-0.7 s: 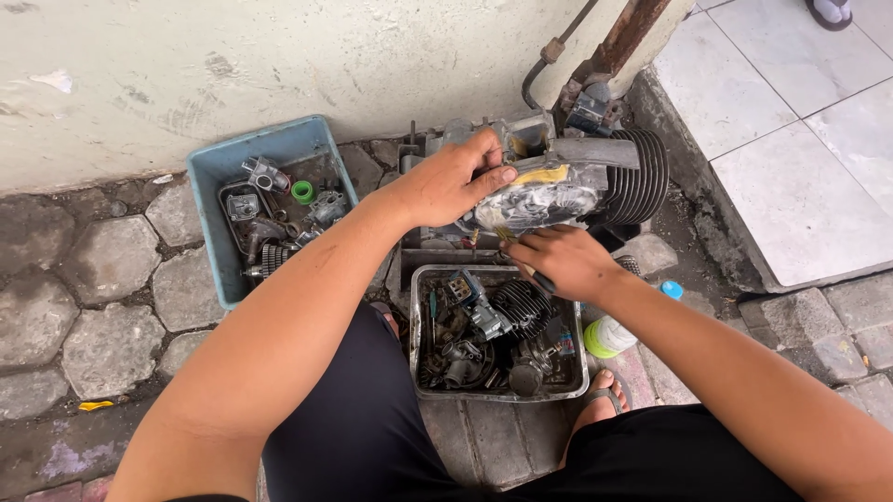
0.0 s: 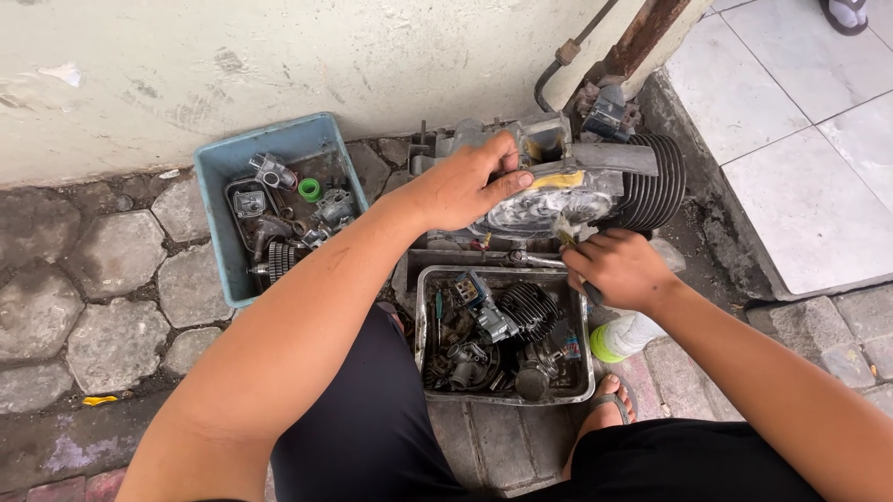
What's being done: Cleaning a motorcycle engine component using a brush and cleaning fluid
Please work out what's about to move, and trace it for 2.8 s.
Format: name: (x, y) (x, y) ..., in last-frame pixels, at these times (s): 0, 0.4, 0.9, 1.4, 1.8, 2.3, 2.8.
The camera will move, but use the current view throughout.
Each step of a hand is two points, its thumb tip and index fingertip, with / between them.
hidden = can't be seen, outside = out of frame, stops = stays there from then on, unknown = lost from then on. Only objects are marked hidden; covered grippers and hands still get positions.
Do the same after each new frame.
cleaning brush with black handle: (576, 258) (616, 244) (530, 265) (512, 258) (555, 263) (502, 266) (501, 259)
right hand: (572, 269)/(582, 265) (602, 249)/(607, 246) (532, 276)/(532, 268) (513, 282)/(508, 267) (550, 275)/(550, 258) (492, 263)/(495, 260) (506, 281)/(504, 268)

